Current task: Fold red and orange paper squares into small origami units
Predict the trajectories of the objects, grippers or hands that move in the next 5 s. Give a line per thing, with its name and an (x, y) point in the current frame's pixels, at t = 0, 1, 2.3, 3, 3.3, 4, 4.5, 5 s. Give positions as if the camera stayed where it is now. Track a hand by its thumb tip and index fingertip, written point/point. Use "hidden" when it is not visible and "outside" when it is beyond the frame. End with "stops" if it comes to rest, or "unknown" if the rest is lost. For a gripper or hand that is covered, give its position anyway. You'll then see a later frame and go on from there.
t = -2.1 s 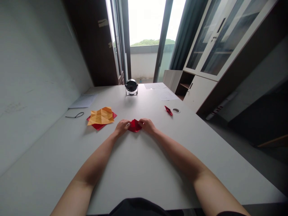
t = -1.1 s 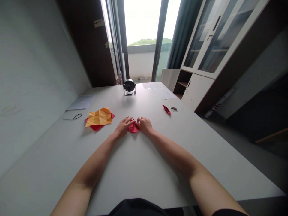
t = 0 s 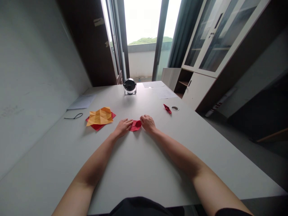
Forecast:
red origami paper: (136, 125) (137, 126) (137, 127) (136, 126) (136, 126) (136, 129) (135, 123) (134, 119)
left hand: (131, 126)/(134, 121) (132, 127)/(134, 122) (133, 127)/(135, 123) (132, 127)/(132, 121) (131, 129)/(131, 119) (132, 125)/(133, 125) (129, 121)/(130, 121) (128, 119)/(128, 119)
right hand: (141, 118)/(141, 120) (143, 120)/(141, 119) (141, 121)/(140, 121) (140, 122)/(138, 121) (141, 122)/(138, 121) (139, 122)/(136, 121) (143, 114)/(141, 115) (136, 124)/(135, 122)

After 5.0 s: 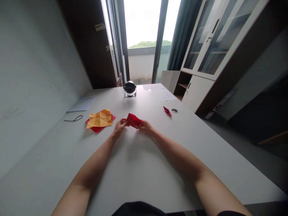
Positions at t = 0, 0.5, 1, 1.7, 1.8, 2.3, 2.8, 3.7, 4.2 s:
red origami paper: (134, 121) (134, 124) (134, 125) (134, 125) (134, 126) (134, 126) (135, 127) stops
left hand: (128, 122)/(128, 121) (127, 122)/(129, 121) (132, 126)/(133, 127) (131, 127)/(133, 123) (132, 127)/(133, 123) (131, 129)/(133, 124) (133, 128)/(136, 126) stops
right hand: (136, 127)/(135, 124) (141, 123)/(139, 123) (139, 126)/(138, 126) (138, 124)/(140, 125) (138, 123)/(140, 125) (138, 124)/(139, 125) (137, 125)/(139, 124) (138, 125)/(139, 123) (143, 123)/(141, 123)

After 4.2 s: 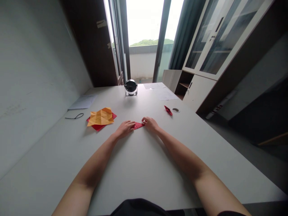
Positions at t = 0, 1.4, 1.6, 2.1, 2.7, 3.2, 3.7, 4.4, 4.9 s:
left hand: (133, 129)/(136, 124) (132, 129)/(134, 124) (132, 127)/(135, 124) (132, 125)/(133, 125) (135, 125)/(135, 124) (134, 124)/(129, 113) (133, 122)/(132, 116) (140, 128)/(138, 118) (139, 128)/(138, 121)
right hand: (144, 122)/(142, 122) (138, 126)/(137, 125) (137, 128)/(136, 125) (137, 127)/(136, 124) (136, 125)/(137, 125) (136, 123)/(137, 123) (137, 124)/(136, 125) (140, 123)/(139, 122) (140, 123)/(140, 122)

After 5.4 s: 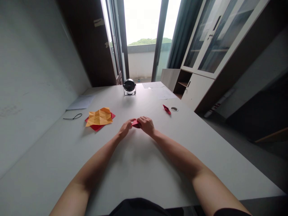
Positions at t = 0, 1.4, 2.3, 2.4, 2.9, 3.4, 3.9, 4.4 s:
red origami paper: (136, 124) (135, 126) (134, 121) (135, 121) (136, 123) (134, 124) (132, 125) (130, 125)
left hand: (132, 121)/(136, 120) (132, 121)/(133, 123) (124, 117)/(130, 118) (126, 118)/(130, 118) (133, 121)/(132, 120) (131, 120)/(132, 121) (131, 119)/(130, 120) (129, 118)/(129, 122)

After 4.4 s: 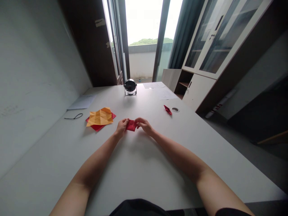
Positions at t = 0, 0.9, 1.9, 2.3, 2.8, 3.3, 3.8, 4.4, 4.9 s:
red origami paper: (131, 125) (135, 127) (134, 126) (134, 125) (134, 119) (135, 123) (136, 123) (135, 124) (133, 122)
left hand: (130, 119)/(130, 122) (132, 121)/(133, 125) (133, 122)/(133, 124) (132, 121)/(133, 123) (129, 119)/(130, 120) (133, 122)/(134, 121) (135, 123)/(136, 119) (135, 123)/(135, 122) (132, 121)/(133, 121)
right hand: (137, 124)/(135, 123) (135, 124)/(137, 124) (137, 122)/(138, 124) (138, 119)/(139, 122) (139, 119)/(139, 120) (138, 121)/(137, 122) (136, 122)/(137, 123) (136, 122)/(138, 124) (135, 123)/(140, 127)

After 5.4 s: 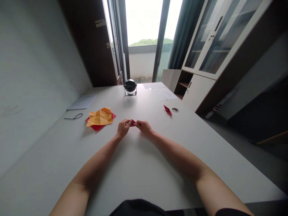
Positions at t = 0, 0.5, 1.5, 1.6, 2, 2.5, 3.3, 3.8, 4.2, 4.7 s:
right hand: (135, 124)/(139, 128) (135, 124)/(139, 127) (137, 122)/(138, 124) (136, 123)/(137, 125) (137, 122)/(134, 122) (136, 122)/(134, 121) (138, 124)/(133, 123) (139, 124)/(133, 121) (140, 124)/(134, 120) (139, 120)/(135, 118)

